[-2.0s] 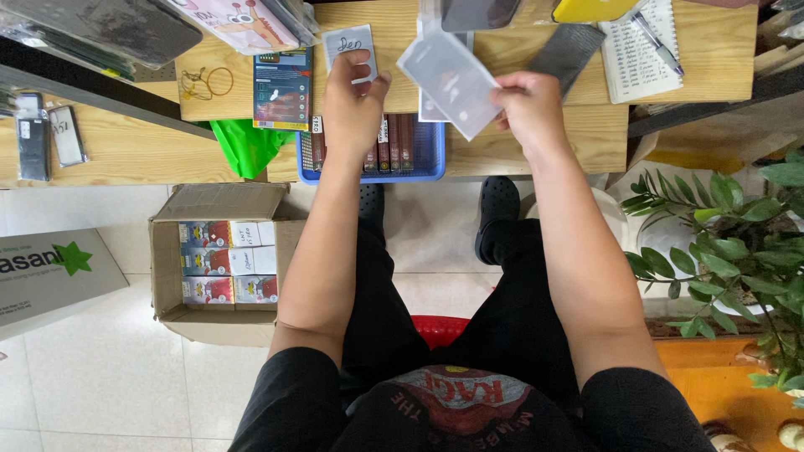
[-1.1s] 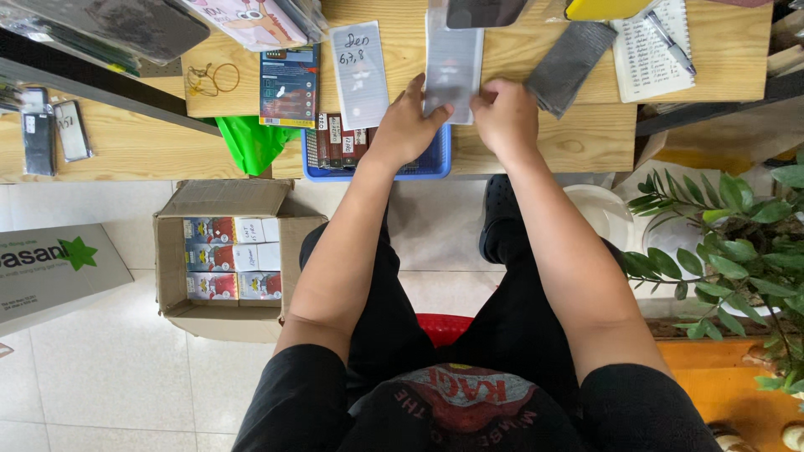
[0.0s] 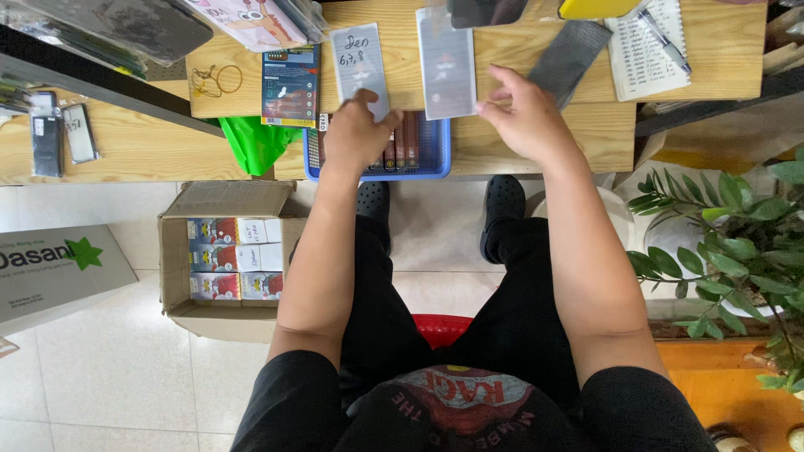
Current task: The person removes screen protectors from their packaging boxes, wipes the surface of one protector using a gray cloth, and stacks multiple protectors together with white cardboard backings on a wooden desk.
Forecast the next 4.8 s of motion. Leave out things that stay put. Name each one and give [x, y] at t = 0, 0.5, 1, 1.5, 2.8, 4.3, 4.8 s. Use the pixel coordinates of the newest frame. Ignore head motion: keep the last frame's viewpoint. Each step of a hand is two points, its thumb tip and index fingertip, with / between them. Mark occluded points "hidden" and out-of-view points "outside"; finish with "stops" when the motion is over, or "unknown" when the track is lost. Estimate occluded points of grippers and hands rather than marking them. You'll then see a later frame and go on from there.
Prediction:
white sleeve marked "Den 6,7,8": [359, 72] [364, 74] [390, 90] [410, 103] [448, 137] [509, 206] [501, 216]
Weva tempered glass screen protector: hidden hidden hidden hidden [457, 57] [569, 111] [598, 110]
left hand: [399, 113]/[376, 102] [369, 109]/[340, 69] [405, 128]/[399, 110] [371, 102]/[452, 86] [406, 122]/[481, 117] [482, 197]/[546, 187] [486, 183]/[549, 193]
right hand: [477, 106]/[488, 67] [464, 119]/[472, 93] [425, 146]/[424, 144] [439, 168]/[443, 171] [511, 126]/[493, 82] [657, 63]/[590, 41] [716, 57]/[621, 54]

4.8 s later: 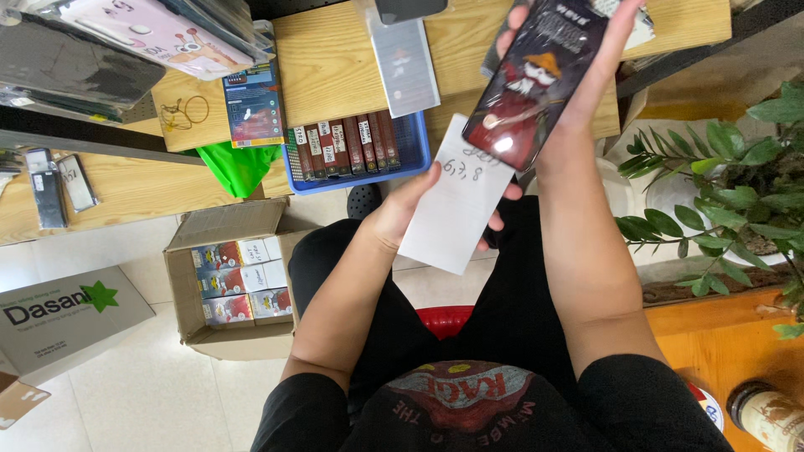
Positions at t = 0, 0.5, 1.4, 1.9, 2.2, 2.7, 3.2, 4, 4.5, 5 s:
white sleeve marked "Den 6,7,8": [457, 201] [422, 243] [385, 151] [375, 155] [375, 152] [370, 150] [327, 165] [389, 116] [381, 115] [321, 165]
Weva tempered glass screen protector: [534, 78] [439, 160] [427, 158] [413, 148] [411, 142] [406, 139] [348, 124] [416, 142] [413, 141] [339, 116]
left hand: [436, 170]/[508, 170] [396, 139]/[478, 139] [381, 149]/[466, 139] [359, 134]/[448, 121] [362, 133]/[442, 117] [360, 128]/[429, 115] [296, 117]/[379, 100] [389, 132]/[428, 108] [381, 129]/[431, 119] [287, 109]/[365, 91]
right hand: [637, 3]/[545, 17] [481, 78]/[431, 87] [462, 54]/[460, 61] [479, 77]/[460, 56] [449, 144]/[433, 73] [406, 193]/[379, 123] [377, 257]/[339, 204] [415, 169]/[399, 89] [409, 176]/[390, 101] [373, 257]/[334, 209]

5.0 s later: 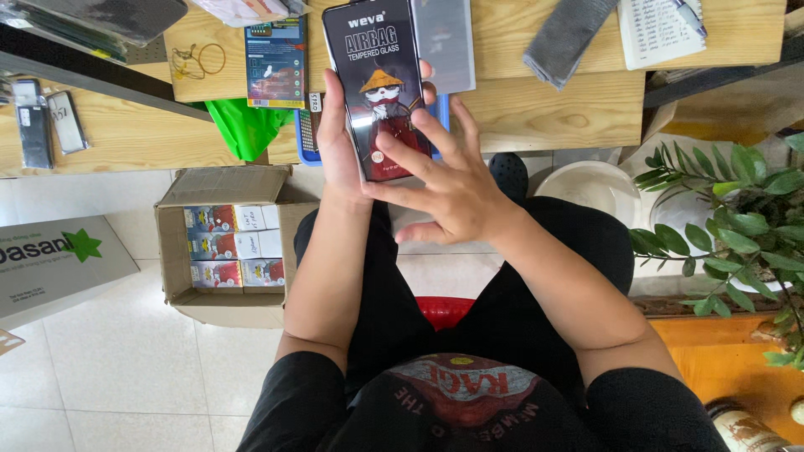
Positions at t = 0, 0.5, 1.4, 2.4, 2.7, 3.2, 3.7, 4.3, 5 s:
white sleeve marked "Den 6,7,8": [354, 138] [406, 117] [421, 81] [383, 107] [371, 116] [398, 169] [388, 125] [391, 129] [390, 121]
Weva tempered glass screen protector: [381, 88] [445, 118] [450, 129] [407, 97] [395, 92] [381, 91] [382, 79] [387, 81] [392, 82]
left hand: [326, 72]/[413, 64] [404, 97]/[458, 85] [423, 92]/[471, 102] [383, 73]/[426, 67] [363, 73]/[411, 71] [334, 70]/[398, 38] [327, 73]/[347, 49] [333, 78]/[338, 43] [350, 79]/[328, 35]
right hand: [398, 243]/[361, 187] [453, 152]/[444, 72] [512, 131]/[501, 41] [454, 216]/[418, 132] [449, 220]/[413, 152] [455, 188]/[430, 135] [445, 148]/[451, 95] [444, 151]/[443, 110] [443, 175]/[429, 136]

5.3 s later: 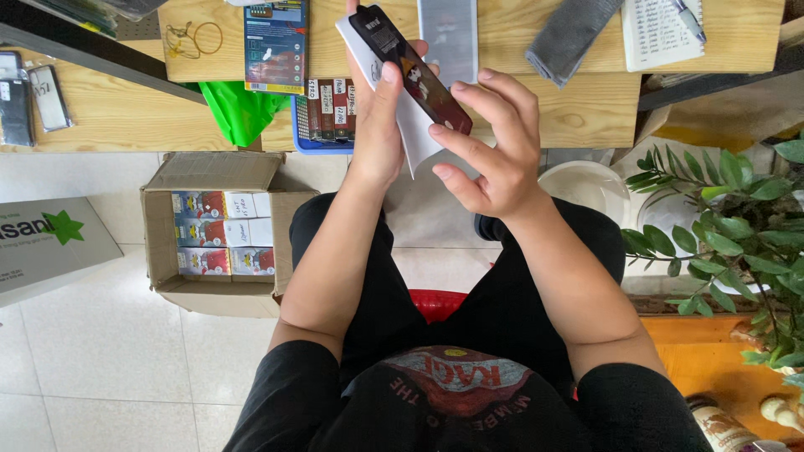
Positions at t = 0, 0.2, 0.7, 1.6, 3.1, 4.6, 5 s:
white sleeve marked "Den 6,7,8": [404, 107] [412, 116] [440, 132] [450, 117] [390, 87] [399, 84] [355, 51]
Weva tempered glass screen protector: [413, 73] [430, 91] [469, 137] [475, 124] [425, 106] [439, 78] [406, 88]
left hand: [390, 67]/[352, 11] [416, 83]/[392, 12] [454, 135]/[470, 52] [486, 166]/[444, 38] [388, 55]/[390, 43] [409, 88]/[445, 56] [361, 69]/[429, 43]
right hand: [444, 169]/[431, 130] [450, 172]/[427, 131] [492, 156]/[453, 113] [527, 102]/[500, 40] [446, 128]/[441, 86] [421, 125]/[471, 55] [565, 23]/[573, 7]

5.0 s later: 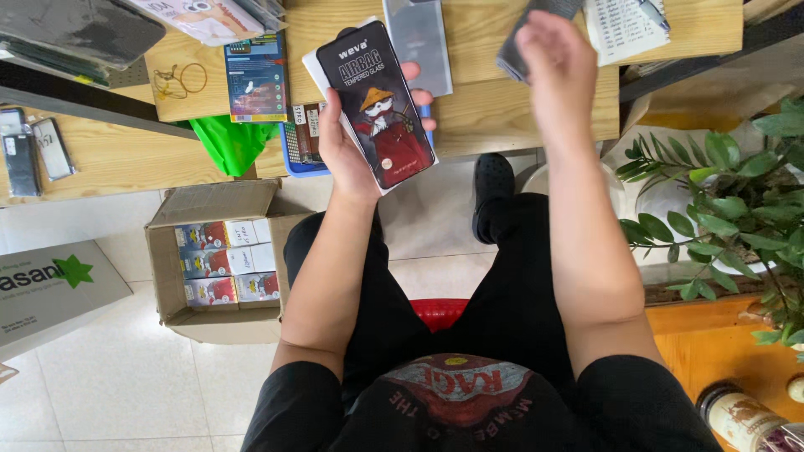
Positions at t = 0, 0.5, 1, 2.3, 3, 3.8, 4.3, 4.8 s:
white sleeve marked "Den 6,7,8": [323, 75] [351, 65] [347, 82] [367, 74] [328, 70] [361, 85] [404, 99] [400, 99]
Weva tempered glass screen protector: [376, 104] [395, 125] [397, 130] [409, 130] [380, 118] [408, 127] [428, 149] [430, 150]
gray cloth: [528, 38] [539, 35] [529, 47] [392, 133] [430, 145] [429, 114] [440, 106] [444, 106]
left hand: [330, 92]/[393, 60] [343, 96]/[429, 85] [345, 101]/[431, 88] [363, 96]/[420, 97] [331, 91]/[408, 73] [369, 107]/[426, 82] [411, 119]/[433, 88] [406, 117]/[442, 96]
right hand: [521, 28]/[529, 12] [537, 53]/[573, 32] [527, 54]/[559, 60] [405, 140]/[384, 130] [441, 135]/[437, 126] [423, 110]/[446, 107] [438, 99]/[459, 98] [439, 98]/[460, 101]

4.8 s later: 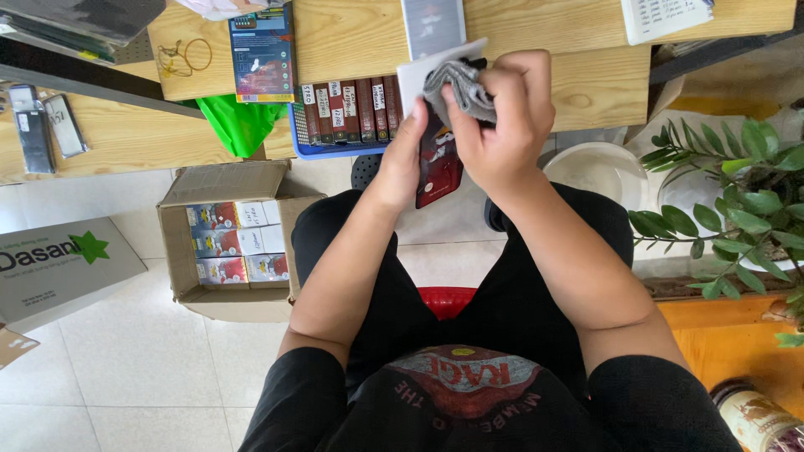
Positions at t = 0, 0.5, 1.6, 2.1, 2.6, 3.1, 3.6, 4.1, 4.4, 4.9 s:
white sleeve marked "Den 6,7,8": [412, 80] [406, 81] [406, 81] [385, 68] [351, 55] [412, 78] [389, 66] [320, 53] [326, 51] [414, 83]
Weva tempered glass screen protector: [442, 136] [442, 136] [446, 135] [429, 124] [407, 112] [445, 139] [434, 131] [378, 102] [385, 103] [450, 143]
gray cloth: [459, 90] [456, 94] [478, 75] [419, 133] [410, 183] [449, 107] [421, 132] [387, 192] [392, 180] [457, 91]
left hand: [418, 100]/[457, 77] [416, 100]/[458, 80] [413, 101]/[460, 88] [393, 84]/[443, 83] [350, 77]/[442, 69] [416, 99]/[467, 94] [396, 85]/[448, 110] [320, 59]/[407, 51] [327, 61]/[412, 54] [417, 102]/[464, 84]
right hand: [453, 80]/[477, 84] [447, 84]/[473, 92] [471, 65]/[498, 63] [423, 107]/[418, 111] [405, 151]/[398, 166] [451, 84]/[449, 77] [422, 111]/[420, 108] [392, 158]/[375, 173] [407, 149]/[384, 158] [465, 68]/[467, 64]

